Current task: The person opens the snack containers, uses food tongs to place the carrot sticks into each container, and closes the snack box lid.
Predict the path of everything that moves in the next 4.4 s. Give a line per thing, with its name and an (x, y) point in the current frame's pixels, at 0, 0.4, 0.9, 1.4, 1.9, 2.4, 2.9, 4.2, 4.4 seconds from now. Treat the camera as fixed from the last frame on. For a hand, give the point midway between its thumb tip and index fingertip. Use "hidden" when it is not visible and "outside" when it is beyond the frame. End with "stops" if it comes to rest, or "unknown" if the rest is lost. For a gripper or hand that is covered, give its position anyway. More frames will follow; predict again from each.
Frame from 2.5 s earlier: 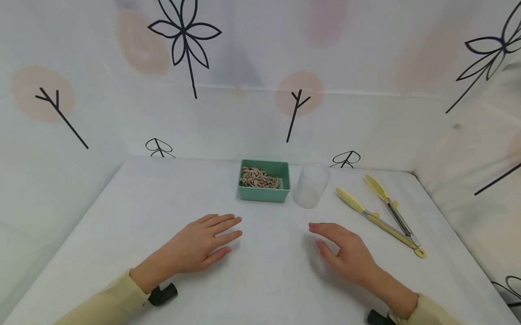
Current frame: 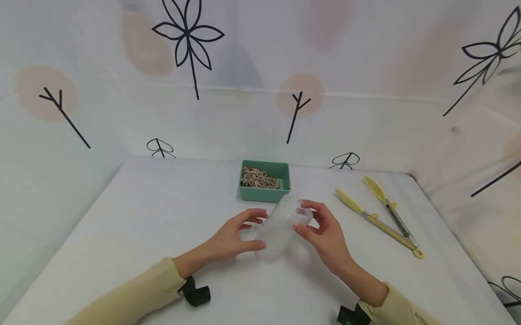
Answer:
clear plastic jar: (278, 232) (267, 241) (265, 239) (265, 238) (266, 238) (261, 235) (263, 233) stops
clear round lid: (296, 209) (286, 221) (284, 224) (285, 229) (285, 229) (283, 228) (281, 226) stops
left hand: (273, 228) (277, 233) (274, 234) (276, 238) (278, 238) (273, 236) (272, 233) stops
right hand: (307, 216) (296, 227) (296, 224) (289, 222) (287, 221) (285, 228) (287, 222) (287, 228) (286, 226)

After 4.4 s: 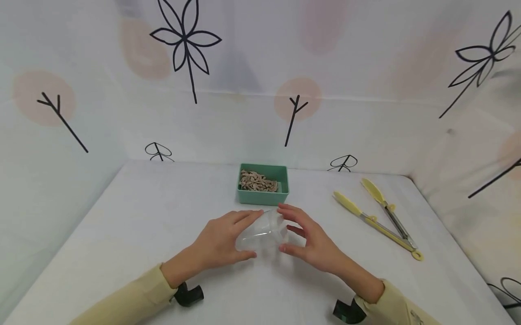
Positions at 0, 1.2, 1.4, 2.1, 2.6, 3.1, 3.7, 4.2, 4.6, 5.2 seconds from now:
clear plastic jar: (259, 234) (259, 237) (256, 236) (247, 225) (242, 226) (240, 226) (240, 226) (235, 225) stops
clear round lid: (278, 227) (281, 230) (282, 228) (311, 236) (324, 239) stops
left hand: (267, 235) (268, 240) (266, 237) (255, 225) (249, 225) (249, 227) (246, 218) (243, 216) stops
right hand: (285, 229) (285, 229) (288, 228) (312, 232) (325, 238) (326, 235) (359, 213) (393, 207) (392, 211) (392, 214)

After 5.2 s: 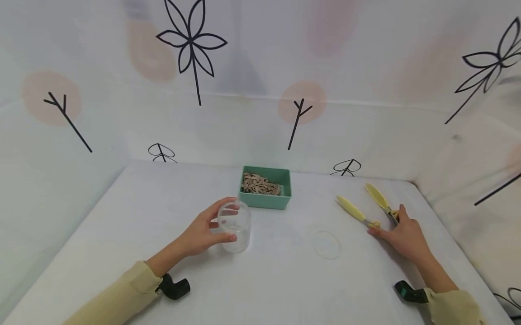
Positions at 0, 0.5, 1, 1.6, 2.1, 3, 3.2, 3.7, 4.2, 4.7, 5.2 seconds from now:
clear plastic jar: (234, 227) (235, 227) (235, 226) (235, 225) (235, 225) (238, 221) (238, 218) (239, 210) stops
yellow food tongs: (385, 222) (376, 210) (348, 202) (311, 184) (296, 180) (296, 178) (299, 177) (300, 174) (298, 182) (285, 190) (286, 187)
pinch of brown snack pieces: hidden hidden hidden hidden hidden (255, 178) (258, 176) (259, 169) (247, 180) (237, 192) hidden
left hand: (243, 218) (243, 218) (243, 217) (243, 215) (244, 216) (246, 213) (246, 209) (247, 202) stops
right hand: (396, 220) (381, 215) (357, 205) (321, 188) (305, 181) (305, 181) (310, 180) (316, 179) (313, 185) (299, 193) (300, 189)

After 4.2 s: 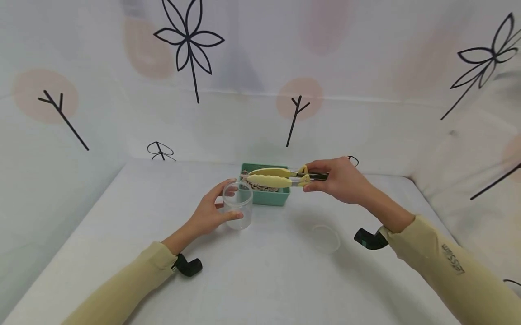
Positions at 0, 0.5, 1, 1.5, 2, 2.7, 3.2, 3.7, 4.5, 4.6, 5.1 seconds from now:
yellow food tongs: (296, 178) (283, 186) (284, 184) (298, 175) (293, 178) (291, 180) (293, 179) (294, 173) (293, 166) (292, 164) (281, 185)
pinch of brown snack pieces: (246, 177) (236, 189) hidden hidden hidden hidden hidden hidden hidden hidden hidden
pinch of brown snack pieces: hidden hidden hidden hidden hidden hidden (255, 178) (256, 169) (250, 160) (247, 158) (233, 185)
right hand: (311, 181) (297, 189) (298, 186) (309, 179) (304, 179) (301, 181) (306, 180) (307, 177) (306, 170) (306, 168) (295, 187)

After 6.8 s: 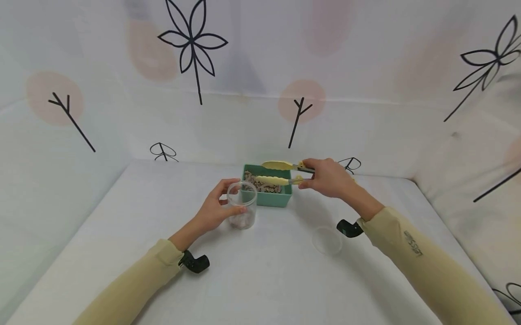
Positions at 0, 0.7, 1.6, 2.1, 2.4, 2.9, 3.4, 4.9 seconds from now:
yellow food tongs: (296, 174) (295, 179) (293, 180) (296, 175) (297, 171) (297, 164) (290, 166) (283, 184)
pinch of brown snack pieces: hidden hidden (260, 182) (261, 175) (259, 169) (256, 159) (241, 162) hidden
right hand: (308, 176) (304, 180) (303, 180) (310, 175) (312, 171) (312, 165) (304, 167) (298, 182)

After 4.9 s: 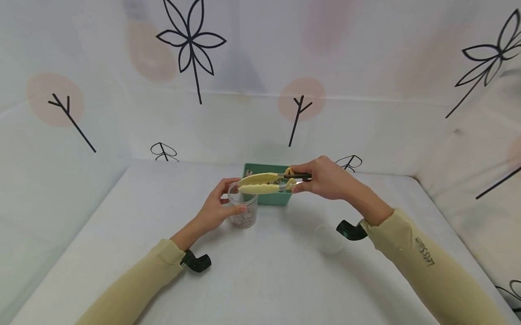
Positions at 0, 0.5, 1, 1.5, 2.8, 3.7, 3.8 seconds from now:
yellow food tongs: (283, 183) (291, 174) (294, 179) (291, 181) (297, 169) (296, 170) (293, 174)
pinch of brown snack pieces: hidden hidden hidden (259, 181) (259, 166) (248, 167) (244, 170)
right hand: (298, 181) (305, 176) (305, 178) (302, 182) (313, 170) (313, 172) (310, 174)

